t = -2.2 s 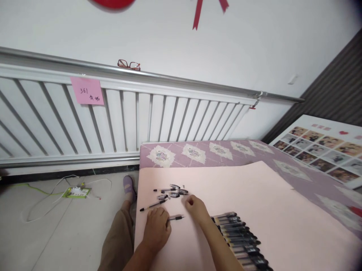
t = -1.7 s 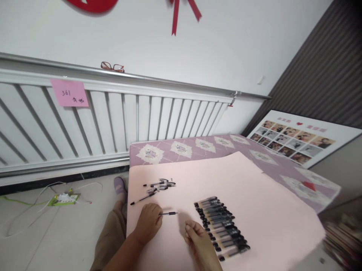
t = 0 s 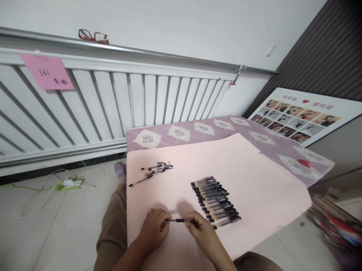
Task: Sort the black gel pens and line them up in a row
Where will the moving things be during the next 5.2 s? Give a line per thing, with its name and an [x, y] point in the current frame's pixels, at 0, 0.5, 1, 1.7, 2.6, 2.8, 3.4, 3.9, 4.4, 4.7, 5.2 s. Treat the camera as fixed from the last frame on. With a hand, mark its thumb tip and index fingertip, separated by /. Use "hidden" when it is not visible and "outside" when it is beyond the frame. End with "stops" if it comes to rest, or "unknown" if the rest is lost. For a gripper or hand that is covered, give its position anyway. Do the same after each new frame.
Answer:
right hand: [187, 221]/[185, 221] [186, 222]/[185, 223] [185, 221]/[183, 223] [185, 216]/[184, 221] [182, 215]/[185, 225] [183, 213]/[187, 227] [183, 214]/[189, 227] [181, 214]/[187, 225] [173, 189]/[171, 189] [162, 179]/[159, 179] [147, 172]/[148, 171]

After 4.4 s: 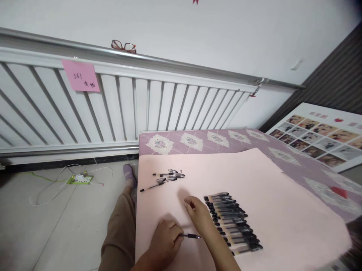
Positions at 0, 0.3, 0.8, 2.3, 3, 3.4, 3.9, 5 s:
black gel pen: [182, 235] [182, 235] [183, 235] [181, 235] [181, 237] [181, 237] [181, 237] [232, 225]
clear pen cap with black clip: [161, 180] [161, 180] [160, 179] [209, 241] [196, 240] [193, 240] [190, 240] hidden
right hand: [187, 202]/[184, 202] [174, 188]/[171, 189] [159, 179]/[159, 178] [208, 241]/[203, 239] [196, 242]/[191, 241] [193, 240]/[187, 240] [187, 241]/[184, 240] [246, 228]/[236, 223]

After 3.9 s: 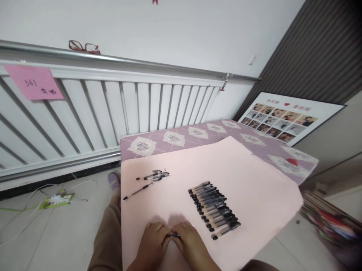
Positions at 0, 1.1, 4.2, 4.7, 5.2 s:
black gel pen: [169, 234] [214, 210] hidden hidden hidden
black gel pen: [137, 191] [137, 191] [137, 191] [138, 190] [143, 202]
right hand: [174, 236]/[171, 236] [225, 209]/[217, 207] [175, 226]/[173, 229] [176, 222]/[174, 226] unknown

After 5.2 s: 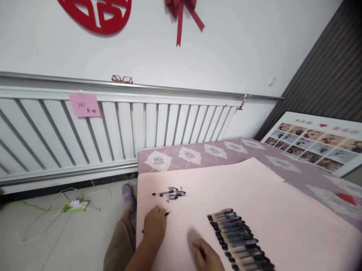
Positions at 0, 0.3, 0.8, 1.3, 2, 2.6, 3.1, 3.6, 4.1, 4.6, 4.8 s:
black gel pen: [157, 222] [157, 228] [157, 227] [157, 227] [161, 226] [160, 226] [161, 227] [162, 228] [163, 228] [168, 228] [168, 228]
small silver pen tip cone: [168, 201] [168, 201] [167, 199] [180, 211] [179, 225] [178, 224] [177, 227] [177, 229] hidden hidden hidden
left hand: [164, 215]/[164, 215] [165, 222]/[167, 223] [164, 222]/[167, 222] [166, 223]/[169, 223] [168, 226]/[171, 225] [168, 225]/[171, 225] [169, 226]/[172, 227] [169, 228]/[173, 228] [169, 229]/[174, 225] [170, 227]/[173, 228] [171, 228]/[173, 229]

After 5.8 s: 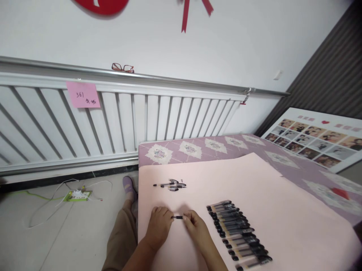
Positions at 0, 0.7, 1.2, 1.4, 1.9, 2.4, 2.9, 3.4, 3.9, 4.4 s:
clear pen cap with black clip: [174, 189] [174, 189] [174, 189] [174, 189] [172, 189] [186, 201] [191, 216] [184, 217] [181, 217] [181, 218]
small silver pen tip cone: hidden [185, 217] [180, 216] [180, 215] [179, 213] [179, 212] [181, 215] hidden hidden hidden
left hand: [172, 217]/[173, 218] [172, 217]/[173, 218] [173, 218]/[175, 215] [172, 217]/[174, 215] stops
right hand: [184, 215]/[187, 223] [188, 211]/[188, 223] [181, 210]/[182, 219] [182, 196]/[179, 197] [174, 191]/[171, 189] [185, 200]/[185, 203] [189, 213]/[187, 214] [183, 216]/[181, 215] [180, 217]/[177, 217] [180, 218]/[176, 219]

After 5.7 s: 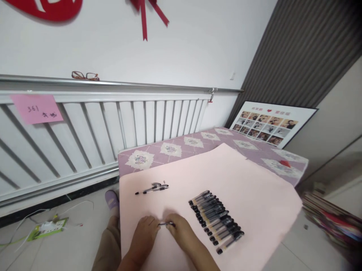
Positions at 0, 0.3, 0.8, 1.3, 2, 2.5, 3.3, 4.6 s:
black gel pen: [157, 224] [162, 226] [210, 228] [215, 223] [216, 224] [219, 226] [218, 225] hidden
clear pen cap with black clip: [168, 224] [187, 225] [221, 228] hidden hidden hidden hidden hidden
right hand: [169, 225]/[166, 224] [169, 229]/[166, 227] [224, 231]/[216, 227] [231, 226]/[222, 221] [228, 219]/[224, 211] [235, 225]/[230, 215] [232, 222]/[230, 213] [213, 230]/[221, 210]

